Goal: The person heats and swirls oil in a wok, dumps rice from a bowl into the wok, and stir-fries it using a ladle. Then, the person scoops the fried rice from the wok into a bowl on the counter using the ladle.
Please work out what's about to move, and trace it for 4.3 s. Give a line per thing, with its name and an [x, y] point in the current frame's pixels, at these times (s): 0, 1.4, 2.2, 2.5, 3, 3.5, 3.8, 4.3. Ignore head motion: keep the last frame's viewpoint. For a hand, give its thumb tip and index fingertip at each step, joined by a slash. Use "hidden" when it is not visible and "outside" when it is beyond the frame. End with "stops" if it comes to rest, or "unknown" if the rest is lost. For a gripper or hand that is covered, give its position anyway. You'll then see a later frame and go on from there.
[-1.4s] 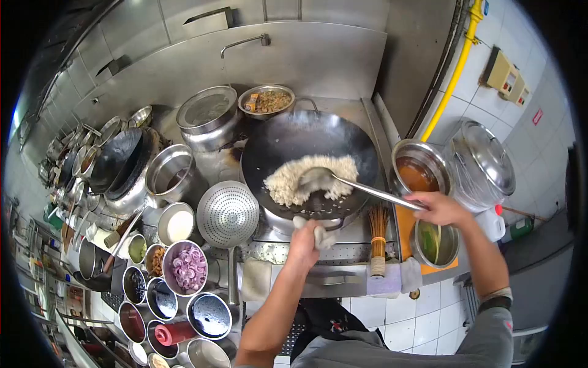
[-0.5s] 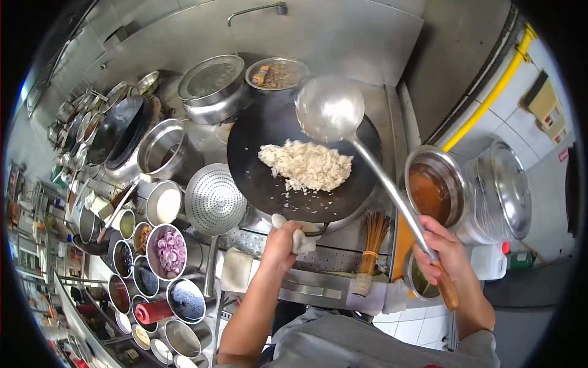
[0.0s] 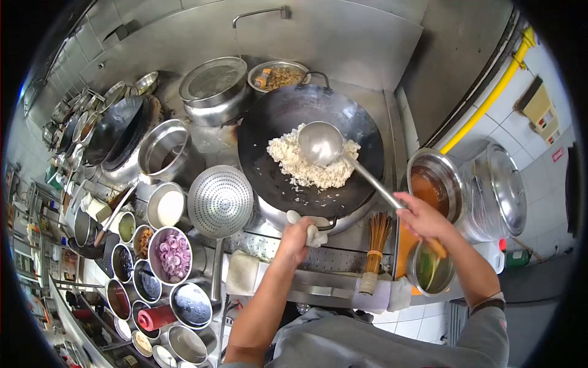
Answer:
black wok: [311, 152] [311, 153] [305, 191] [306, 184] [315, 157] [314, 153] [315, 165] [316, 161]
steel ladle with wooden handle: [356, 167] [349, 182] [352, 207] [364, 227] [394, 157] [355, 198] [362, 201] [404, 153]
grey-white cloth: [312, 233] [303, 228] [291, 293] [306, 256] [302, 232] [304, 228] [313, 253] [312, 269]
left hand: [312, 224]/[322, 223] [302, 215]/[310, 215] [294, 264]/[301, 260] [298, 236]/[305, 238] [300, 220]/[305, 219] [303, 216]/[311, 215] [307, 240]/[314, 240] [310, 253]/[312, 238]
right hand: [406, 215]/[399, 203] [378, 225]/[375, 214] [409, 268]/[407, 245] [431, 284]/[425, 264] [430, 259]/[424, 236] [399, 239]/[391, 229] [432, 246]/[425, 225] [434, 250]/[432, 226]

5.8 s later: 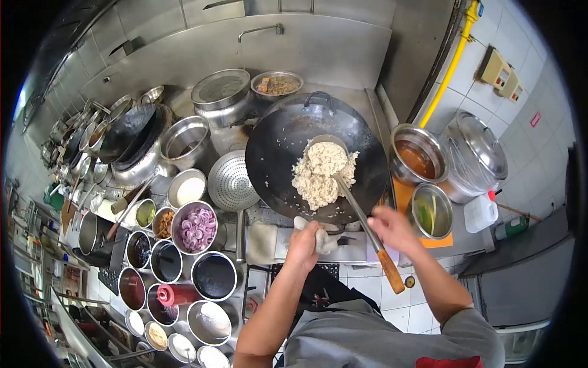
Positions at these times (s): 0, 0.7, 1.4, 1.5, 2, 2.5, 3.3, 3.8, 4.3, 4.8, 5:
black wok: [316, 161] [316, 159] [322, 153] [322, 156] [321, 160] [318, 161] [197, 322] outside outside outside outside
steel ladle with wooden handle: [347, 195] [347, 195] [347, 195] [347, 195] [349, 191] [361, 196] [203, 246] outside outside hidden outside
grey-white cloth: [322, 239] [325, 239] [320, 240] [323, 240] [327, 241] [324, 242] [302, 360] outside outside outside outside
left hand: [320, 225]/[322, 221] [324, 225]/[326, 224] [319, 228]/[324, 227] [320, 226]/[326, 226] [324, 229]/[331, 228] [319, 228]/[326, 226] [290, 363]/[279, 348] outside outside outside outside
right hand: [370, 220]/[367, 216] [322, 180]/[319, 176] [422, 261]/[400, 247] [396, 226]/[390, 211] [382, 241]/[368, 242] [391, 228]/[381, 233] [361, 255]/[342, 265] outside outside outside outside

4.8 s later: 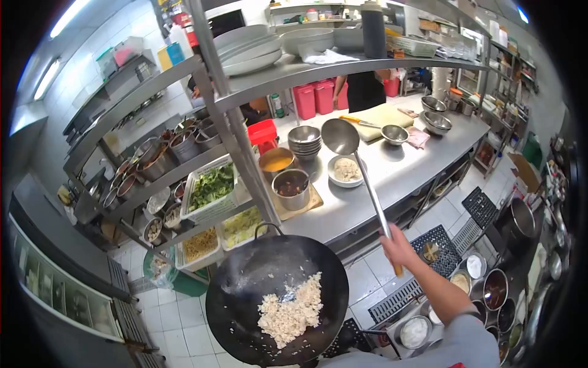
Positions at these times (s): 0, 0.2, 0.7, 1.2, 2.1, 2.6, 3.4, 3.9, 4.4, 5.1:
black wok: [277, 300] [253, 304] [207, 310] [236, 334] [300, 274] [307, 267] [309, 264] [312, 262] [312, 262] [216, 310]
steel ladle with wooden handle: [364, 177] [319, 278] [257, 272] [262, 358] [355, 255] [351, 286] [372, 199] [375, 176] [370, 166] [277, 276]
grey-white cloth: outside outside outside outside [308, 343] [316, 339] [319, 335] [316, 338] [316, 340] outside
left hand: outside/[277, 367] outside [243, 367]/[245, 359] outside/[251, 367] [302, 335]/[308, 331] [310, 330]/[313, 324] [313, 327]/[319, 323] [310, 331]/[316, 327] [308, 331]/[317, 328] [240, 367]/[244, 366]
right hand: [382, 240]/[382, 235] [385, 330]/[385, 319] [330, 339]/[327, 332] outside [398, 302]/[393, 302] [391, 334]/[387, 332] [391, 228]/[402, 233] [390, 208]/[392, 208] [392, 213]/[395, 207] [346, 331]/[341, 314]

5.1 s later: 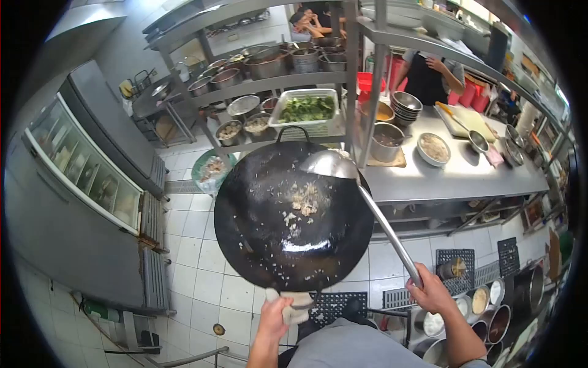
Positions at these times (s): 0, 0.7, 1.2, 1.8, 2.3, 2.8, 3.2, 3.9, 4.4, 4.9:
black wok: [294, 216] [249, 220] [244, 211] [211, 152] [247, 249] [309, 253] [419, 253] hidden hidden hidden
steel ladle with wooden handle: [369, 202] [303, 204] [314, 234] [350, 218] [407, 249] [465, 163] [519, 266] hidden hidden hidden
grey-white cloth: [295, 309] [256, 317] [249, 310] [233, 216] [249, 315] [292, 331] [349, 315] outside hidden outside
left hand: [288, 288]/[293, 287] [244, 311]/[242, 294] [238, 304]/[234, 288] [222, 209]/[225, 205] [236, 302]/[245, 298] [288, 334]/[291, 331] [351, 319]/[357, 315] unknown
right hand: [407, 281]/[408, 263] [371, 253]/[361, 229] [393, 253]/[376, 236] [388, 284]/[385, 264] [428, 301]/[413, 290] [459, 196]/[462, 190] [462, 345]/[480, 335] outside unknown

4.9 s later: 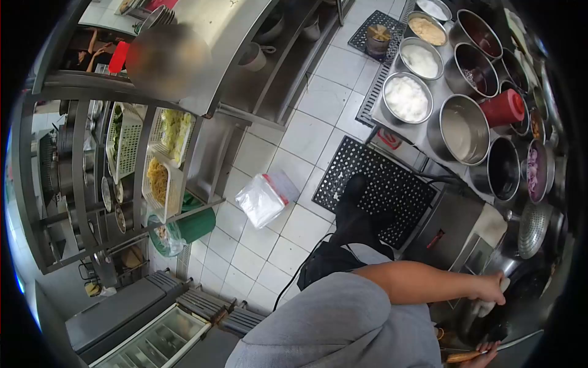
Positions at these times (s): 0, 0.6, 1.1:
steel ladle with wooden handle: [514, 342] outside [459, 364]
grey-white cloth: [492, 299] [490, 249] [502, 276]
left hand: [500, 302]/[502, 278] [497, 256]/[499, 237] [505, 288]/[525, 270]
right hand: [498, 341]/[494, 342] outside outside

